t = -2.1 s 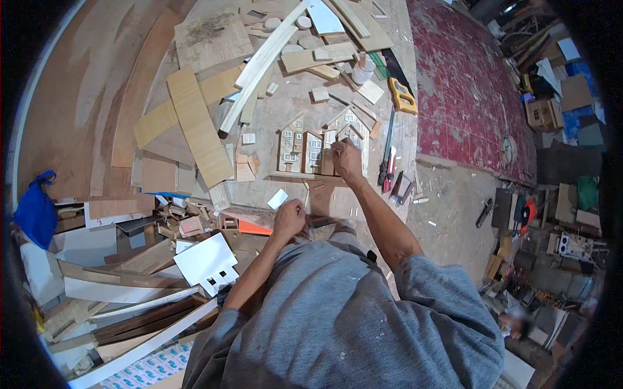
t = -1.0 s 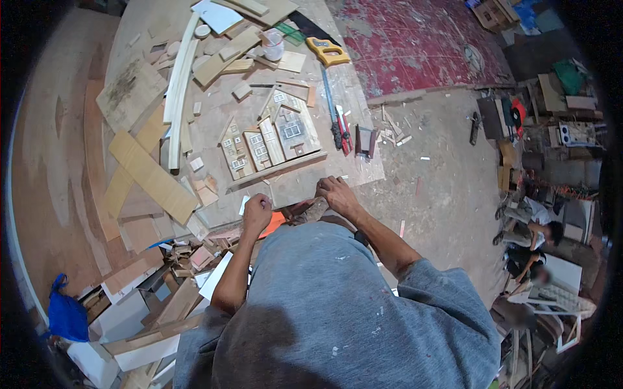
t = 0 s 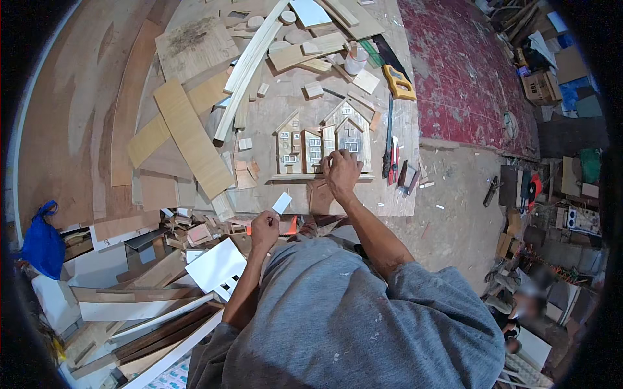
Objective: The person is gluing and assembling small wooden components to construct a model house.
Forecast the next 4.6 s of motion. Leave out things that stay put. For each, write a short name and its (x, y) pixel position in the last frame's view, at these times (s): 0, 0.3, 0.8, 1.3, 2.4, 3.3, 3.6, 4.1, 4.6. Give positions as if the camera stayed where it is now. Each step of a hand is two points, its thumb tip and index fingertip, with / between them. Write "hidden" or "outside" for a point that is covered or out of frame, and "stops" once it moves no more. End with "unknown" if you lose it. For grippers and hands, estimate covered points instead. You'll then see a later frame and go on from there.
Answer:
right hand: (328, 159)/(333, 158) (336, 161)/(338, 157) (335, 159)/(333, 155) (334, 157)/(334, 153) (334, 138)/(331, 135) (334, 144)/(332, 142) (334, 146)/(332, 144) (334, 158)/(331, 154) (333, 155)/(331, 153)

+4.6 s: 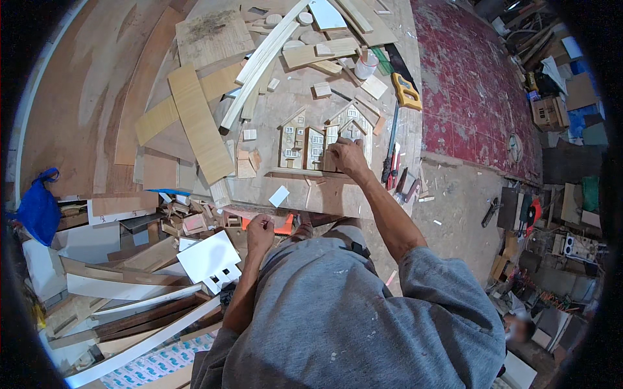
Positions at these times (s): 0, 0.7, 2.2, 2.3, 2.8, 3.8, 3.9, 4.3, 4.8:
small thin wooden strip: (359, 209) (358, 211) (374, 153) (400, 175) (378, 208) (348, 174) (341, 161) (351, 179) (364, 203)
left hand: (272, 221)/(270, 219) (276, 218)/(275, 216) (279, 212)/(279, 211) (287, 206)/(285, 206) (311, 200)/(308, 199) (288, 202)/(288, 203) (283, 203)/(282, 204) (277, 207)/(276, 207) (311, 187)/(311, 188)
right hand: (335, 154)/(333, 152) (359, 209)/(362, 209) (367, 156)/(370, 155) (401, 176)/(402, 176) (382, 215)/(381, 212) (345, 175)/(349, 174) (339, 163)/(342, 161) (336, 160)/(338, 160) (365, 203)/(364, 197)

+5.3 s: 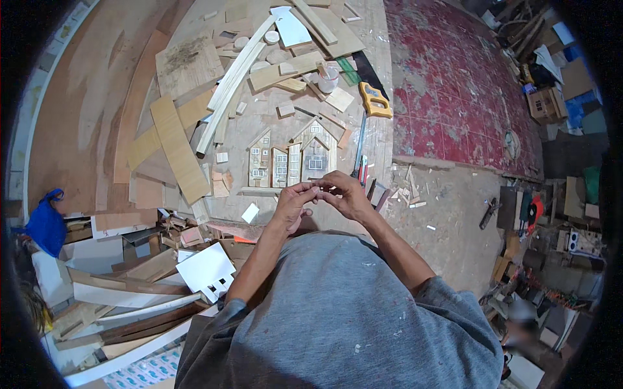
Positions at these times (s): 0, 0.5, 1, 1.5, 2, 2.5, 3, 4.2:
small thin wooden strip: (317, 188) (329, 177) (325, 162) (310, 155) (294, 147) stops
left hand: (317, 188)/(319, 189) (308, 195)/(309, 196) (307, 168)/(306, 166) (318, 158)/(317, 159) (291, 157)/(291, 153) stops
right hand: (320, 195)/(317, 181) (333, 179)/(331, 170) (330, 163)/(330, 162) (326, 160)/(326, 158) (349, 165)/(350, 161) (363, 175)/(363, 173) (363, 181)/(364, 180) (368, 187)/(369, 186)

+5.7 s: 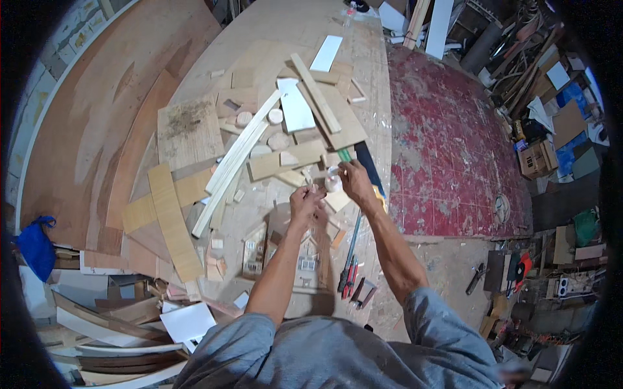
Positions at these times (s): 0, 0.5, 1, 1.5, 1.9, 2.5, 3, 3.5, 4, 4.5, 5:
small thin wooden strip: (311, 188) (320, 184) (306, 198) (303, 195) (305, 190) (302, 194) (319, 212) (327, 236) (331, 253) (332, 260) (327, 259)
flat wooden glue applicator stick: (335, 170) (345, 174) (342, 183) (332, 176) (330, 173) (330, 171) (342, 182) stops
left hand: (312, 187)/(314, 188) (317, 180)/(318, 180) (303, 195)/(304, 195) (303, 193)/(302, 192) (301, 187)/(303, 187) (300, 195)/(301, 189) (312, 210)/(313, 201) (324, 238)/(323, 221) (326, 253)/(322, 245) (327, 266)/(326, 251) (322, 264)/(323, 252)
right hand: (340, 172)/(339, 164) (366, 183)/(364, 182) (355, 192)/(356, 189) (337, 185)/(336, 168) (336, 181)/(330, 169) (334, 178)/(333, 161) (326, 224)/(329, 205) (336, 244)/(339, 226) (338, 259)/(338, 242) (337, 272)/(335, 254) (334, 274)/(332, 257)

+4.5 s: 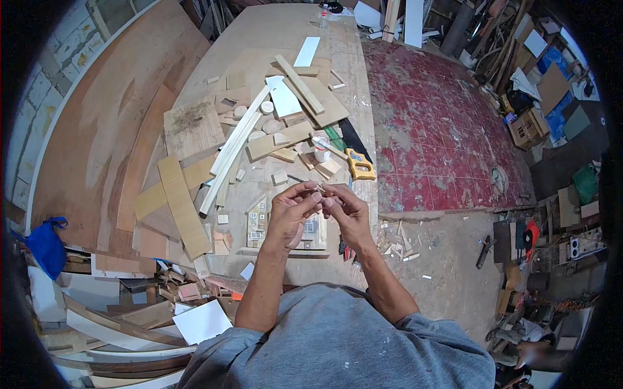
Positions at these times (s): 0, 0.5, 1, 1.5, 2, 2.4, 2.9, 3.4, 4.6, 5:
small thin wooden strip: (321, 192) (316, 188) (318, 190) (315, 192) (286, 203) (266, 216) (269, 195) (272, 183) (295, 179) (295, 180)
flat wooden glue applicator stick: (332, 149) (332, 149) (332, 149) (332, 149) (332, 149) (321, 145) (318, 143) (327, 148) stops
left hand: (317, 197)/(315, 185) (312, 193)/(312, 183) (313, 194)/(313, 184) (309, 196)/(311, 186) (282, 207)/(281, 202) (260, 215)/(259, 212) (265, 196)/(262, 192) (269, 185)/(267, 181) (290, 185)/(288, 177) (290, 186)/(289, 178)
right hand: (327, 201)/(324, 186) (323, 201)/(319, 183) (325, 207)/(322, 188) (323, 211)/(321, 198) (333, 163)/(332, 147) (329, 151)/(321, 140) (330, 150)/(322, 141) (310, 171)/(302, 157) (326, 196)/(305, 175) (326, 203)/(302, 182)

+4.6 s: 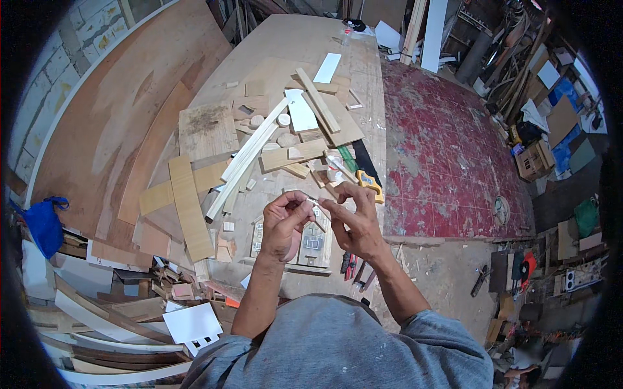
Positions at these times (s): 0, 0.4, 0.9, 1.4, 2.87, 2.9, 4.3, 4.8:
small thin wooden strip: (311, 199) (311, 200) (312, 199) (303, 201) hidden hidden (295, 228) (295, 228)
left hand: (306, 204)/(305, 197) (306, 205)/(306, 198) (312, 205)/(309, 199) (306, 207)/(296, 207) (293, 228)/(302, 222) (294, 229)/(302, 222) (291, 233)/(292, 231) (291, 233)/(292, 233)
right hand: (340, 218)/(323, 197) (338, 226)/(320, 204) (335, 226)/(319, 198) (333, 229)/(315, 201) (375, 293)/(372, 274) (375, 293)/(372, 274) (302, 235)/(301, 232) (301, 235)/(299, 233)

